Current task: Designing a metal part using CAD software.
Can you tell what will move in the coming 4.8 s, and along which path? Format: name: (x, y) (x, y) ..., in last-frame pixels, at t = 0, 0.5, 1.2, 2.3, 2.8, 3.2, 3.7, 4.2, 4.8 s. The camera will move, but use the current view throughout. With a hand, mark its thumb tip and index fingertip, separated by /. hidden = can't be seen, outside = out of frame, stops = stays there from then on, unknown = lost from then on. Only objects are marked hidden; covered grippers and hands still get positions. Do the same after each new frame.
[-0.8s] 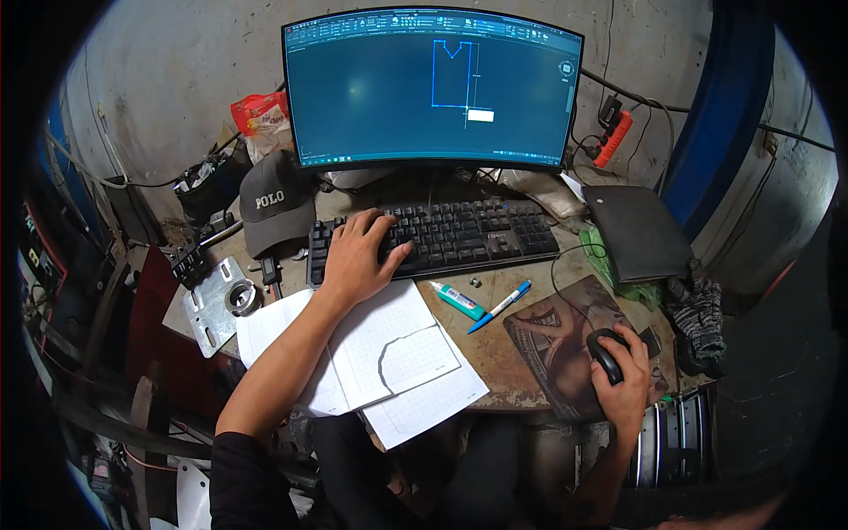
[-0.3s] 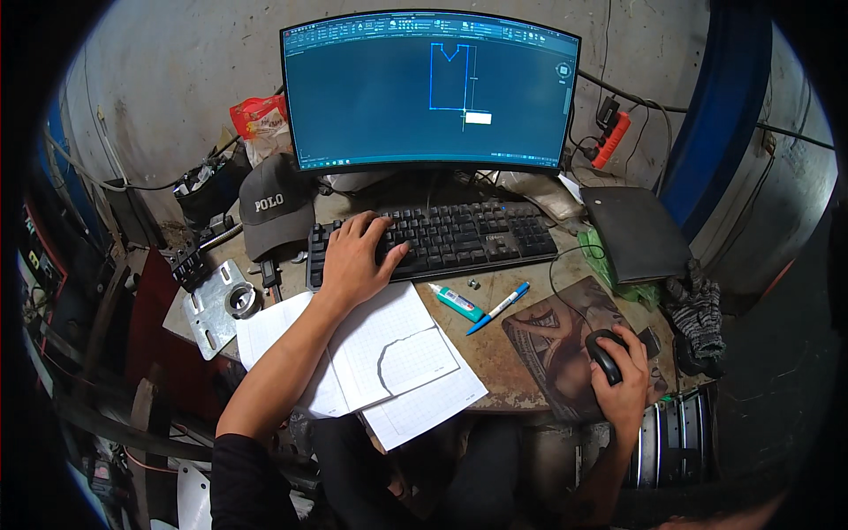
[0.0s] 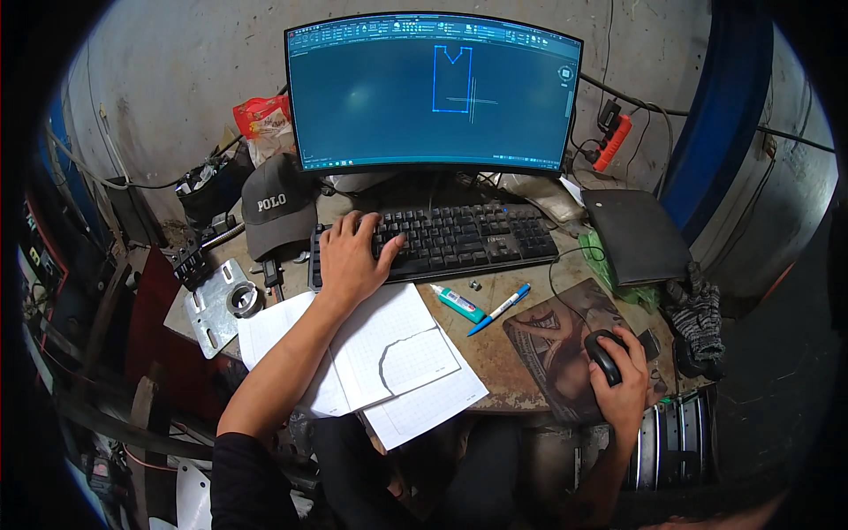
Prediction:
left hand: (399, 242)/(377, 218) (382, 229)/(352, 214) (367, 247)/(366, 222) (337, 295)/(334, 262) (337, 294)/(333, 250) (337, 297)/(335, 257) (337, 297)/(335, 251) stops

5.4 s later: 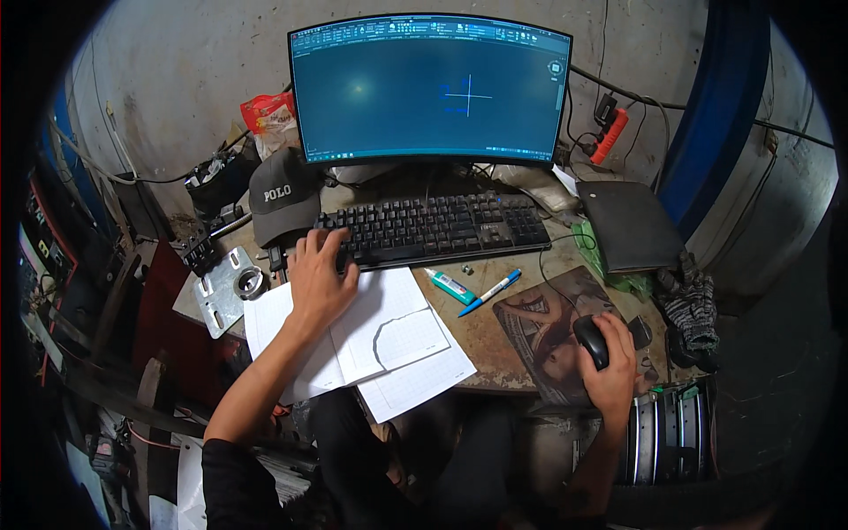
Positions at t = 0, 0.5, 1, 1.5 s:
left hand: (347, 265)/(343, 231) (497, 522)/(518, 504) (464, 524)/(489, 503) (469, 482)/(459, 480)
right hand: (585, 352)/(598, 321) (494, 471)/(503, 464) outside (454, 528)/(452, 521)

